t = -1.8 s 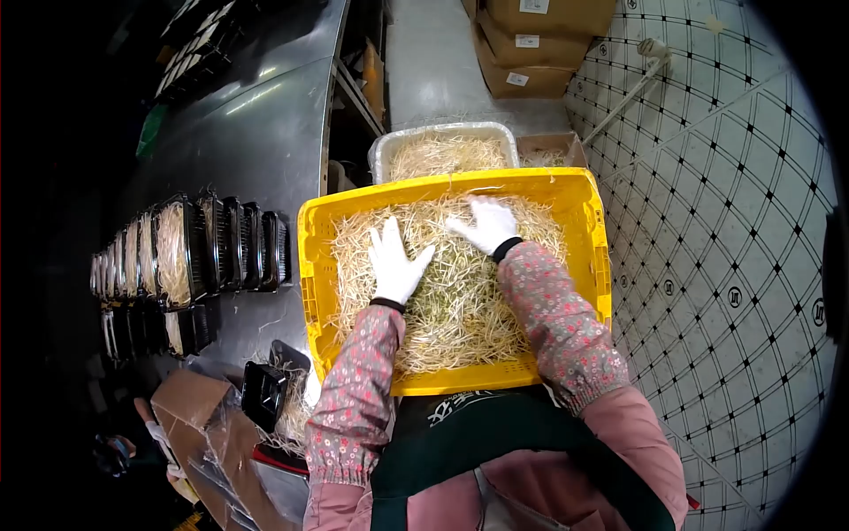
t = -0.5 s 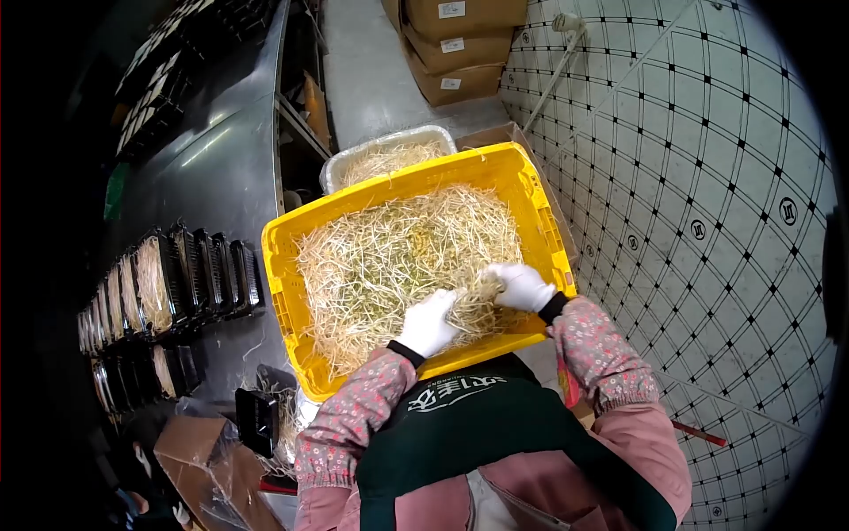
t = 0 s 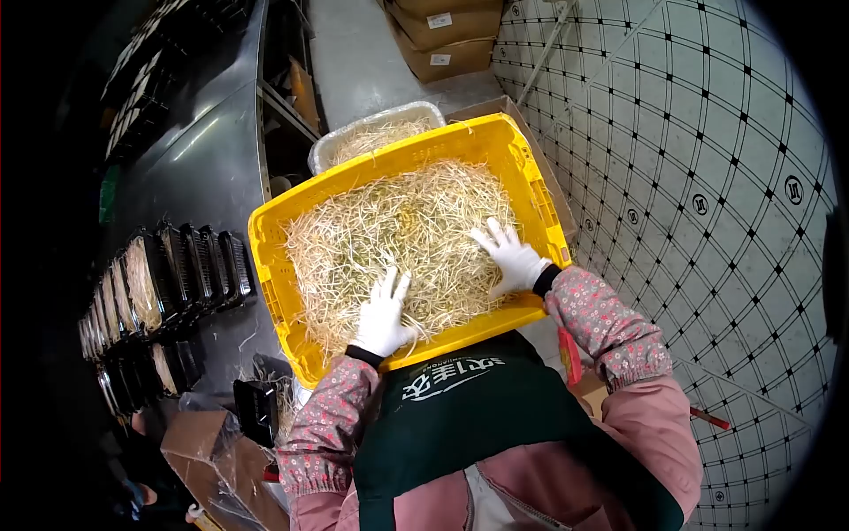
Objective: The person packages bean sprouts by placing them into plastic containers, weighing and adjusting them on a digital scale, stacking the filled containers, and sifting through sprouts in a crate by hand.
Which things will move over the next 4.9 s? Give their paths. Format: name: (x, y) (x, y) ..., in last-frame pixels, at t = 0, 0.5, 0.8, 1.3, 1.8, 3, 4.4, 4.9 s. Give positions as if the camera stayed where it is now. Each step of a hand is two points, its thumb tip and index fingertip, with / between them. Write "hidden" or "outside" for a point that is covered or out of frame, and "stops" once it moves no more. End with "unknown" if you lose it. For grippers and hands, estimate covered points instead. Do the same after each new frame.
handful of bean sprouts: (458, 281) (453, 248) (454, 252) (446, 236) (372, 59) hidden hidden hidden
left hand: (416, 327)/(409, 273) (452, 281)/(424, 237) (416, 274)/(394, 255) (367, 298)/(371, 279) (310, 361)/(308, 351) (324, 316)/(343, 320) (322, 306)/(338, 299) (376, 276)/(334, 296)
right hand: (497, 298)/(473, 231) (468, 265)/(466, 219) (466, 242)/(497, 204) (449, 256)/(451, 219) (364, 85)/(374, 54) (338, 212)/(350, 192) (353, 254)/(377, 228) (427, 230)/(464, 190)

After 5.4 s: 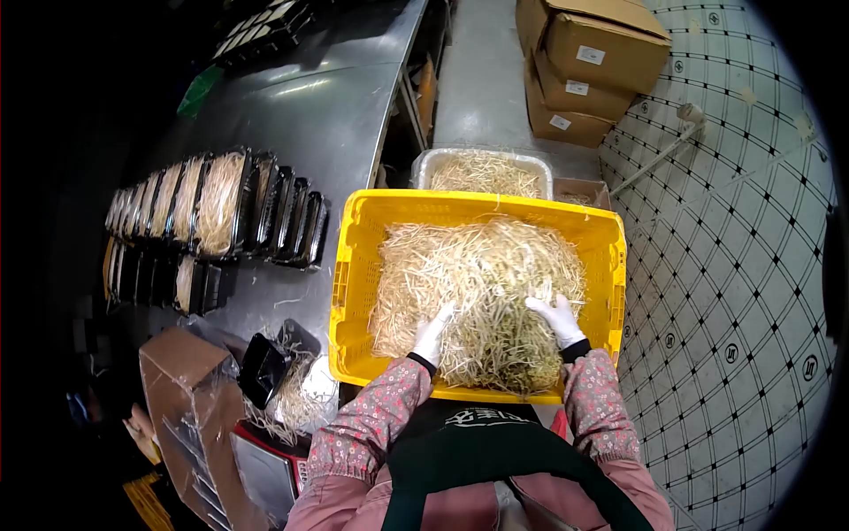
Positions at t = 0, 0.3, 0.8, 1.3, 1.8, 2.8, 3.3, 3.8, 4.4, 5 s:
large clump of bean sprouts: (501, 308) (565, 280) (553, 297) (553, 297) hidden hidden hidden hidden hidden hidden
handful of bean sprouts: hidden hidden hidden hidden hidden hidden hidden (426, 338) (493, 155) hidden
left hand: (450, 310)/(450, 306) (510, 290)/(521, 281) (404, 298)/(441, 291) (413, 288)/(419, 295) (534, 287)/(543, 289) (379, 330)/(367, 315) (414, 313)/(408, 300) (386, 304)/(389, 295) (320, 331)/(325, 316) (408, 283)/(389, 283)
right hand: (527, 302)/(533, 290) (603, 302)/(619, 266) (425, 356)/(455, 302) (470, 306)/(503, 258) (575, 302)/(604, 274) (485, 330)/(472, 297) (413, 340)/(432, 299) (424, 349)/(424, 289) (497, 176)/(506, 157) (434, 286)/(457, 258)

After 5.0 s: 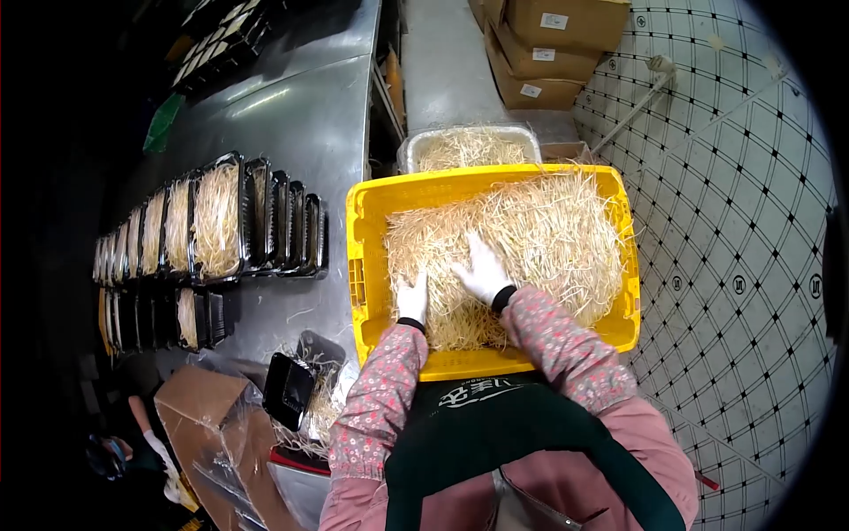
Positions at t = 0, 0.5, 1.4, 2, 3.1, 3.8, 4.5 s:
bundle of pale bean sprouts: hidden (447, 281) (420, 280) (445, 260) (445, 262) (429, 273) (413, 286)
left hand: (422, 270)/(400, 274) (425, 289)/(427, 280) (453, 318)/(439, 303) (435, 306)/(427, 248) (439, 293)/(425, 252) (399, 330)/(400, 302) (262, 422)/(247, 417)
right hand: (451, 267)/(468, 235) (472, 269)/(480, 246) (426, 273)/(431, 244) (477, 274)/(454, 239) (478, 283)/(463, 241) (454, 276)/(434, 239) (440, 301)/(424, 250)

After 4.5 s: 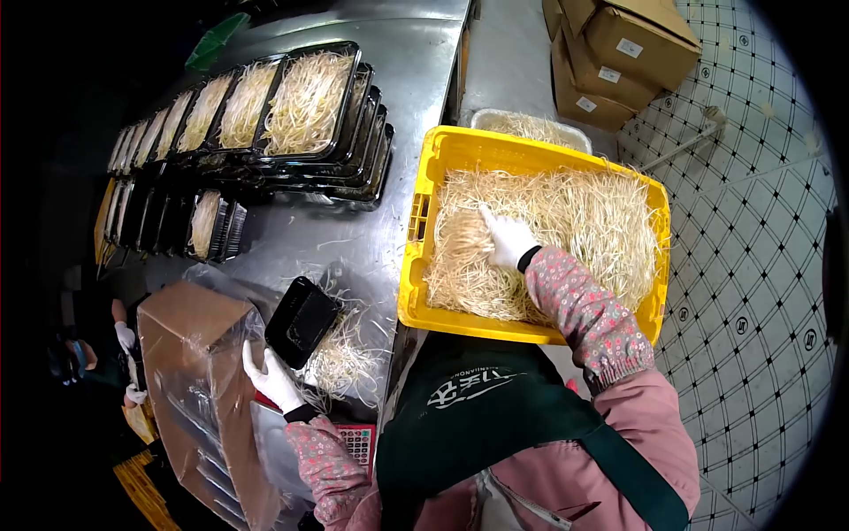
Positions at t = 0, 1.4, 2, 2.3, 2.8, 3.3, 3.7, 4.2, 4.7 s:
black plastic tray: (301, 321) (290, 407) (279, 472) (280, 476) (277, 473) (278, 478) (278, 475) (273, 483) (273, 473)
bundle of pale bean sprouts: (467, 239) hidden (271, 461) (279, 472) (276, 466) (278, 478) (276, 468) (271, 478) (271, 472)
left hand: (265, 350)/(248, 342) (307, 428)/(262, 439) (285, 485)/(257, 486) (284, 476)/(262, 474) (285, 476)/(263, 473) (263, 526)/(250, 522) (289, 467)/(262, 465) (294, 476)/(257, 480) (293, 465)/(265, 462)
right hand: (489, 262)/(487, 208) (323, 377)/(305, 370) (292, 474)/(270, 470) (296, 467)/(251, 462) (254, 439)/(253, 432) (270, 438)/(221, 427) (291, 453)/(263, 446) (261, 386)/(258, 377) (285, 481)/(267, 454)

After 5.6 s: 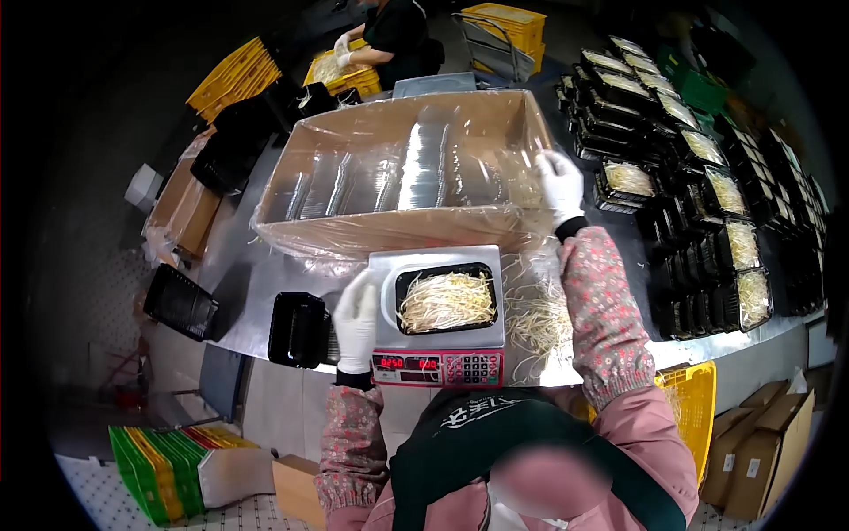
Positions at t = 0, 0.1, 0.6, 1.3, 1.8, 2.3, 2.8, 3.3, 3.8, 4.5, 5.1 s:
black plastic tray: (446, 299) (446, 299) (446, 299) (440, 307) (443, 309) (442, 297) (443, 292) (495, 316) (638, 164) stops
clear plastic lid: (501, 173) (497, 176) (464, 292) (441, 304) (443, 305) (442, 294) (443, 290) (493, 315) (638, 163) stops
black plastic tray: (297, 328) (297, 328) (297, 328) (297, 328) (297, 328) (297, 328) (297, 328) (297, 328) (297, 328) (296, 328) (261, 293)
bundle of pale bean sprouts: (446, 301) (446, 301) (446, 301) (439, 310) (442, 312) (441, 300) (443, 296) (497, 318) (639, 163) stops
left hand: (372, 289)/(368, 271) (340, 286)/(345, 267) (416, 281)/(411, 266) (396, 290)/(399, 281) (396, 305)/(397, 297) (407, 331)/(404, 329) (429, 315)/(451, 322) (431, 312)/(433, 313) (504, 298)/(495, 265) (314, 342)/(293, 343) (269, 313)/(278, 323)
right hand: (536, 160)/(539, 156) (536, 162)/(531, 152) (496, 270)/(493, 262) (467, 268)/(469, 271) (479, 270)/(483, 276) (491, 306)/(495, 304) (408, 285)/(417, 249) (511, 297)/(506, 294) (644, 174)/(653, 183) (614, 265)/(609, 262) (451, 362)/(451, 329)

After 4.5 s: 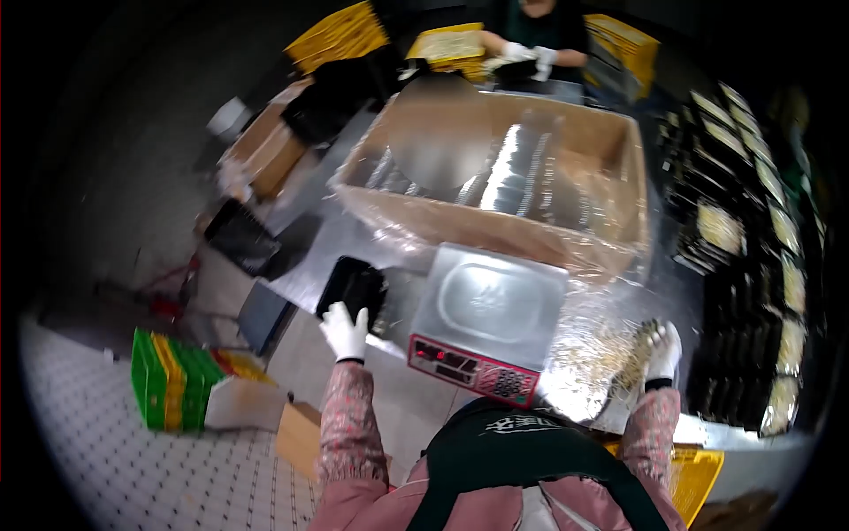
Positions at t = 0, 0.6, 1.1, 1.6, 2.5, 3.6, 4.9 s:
black plastic tray: (352, 292) (326, 251) (633, 348) (639, 382) (661, 394) stops
left hand: (366, 311)/(345, 306) (329, 274)/(335, 285) (602, 362)/(610, 360) (624, 450)/(635, 446) (676, 492)/(692, 482) (644, 496)/(653, 495) (617, 498)/(634, 504)
right hand: (671, 324)/(668, 319) (489, 371)/(500, 340) (548, 466)/(567, 457) outside outside (638, 529)/outside (654, 530)/(678, 525)

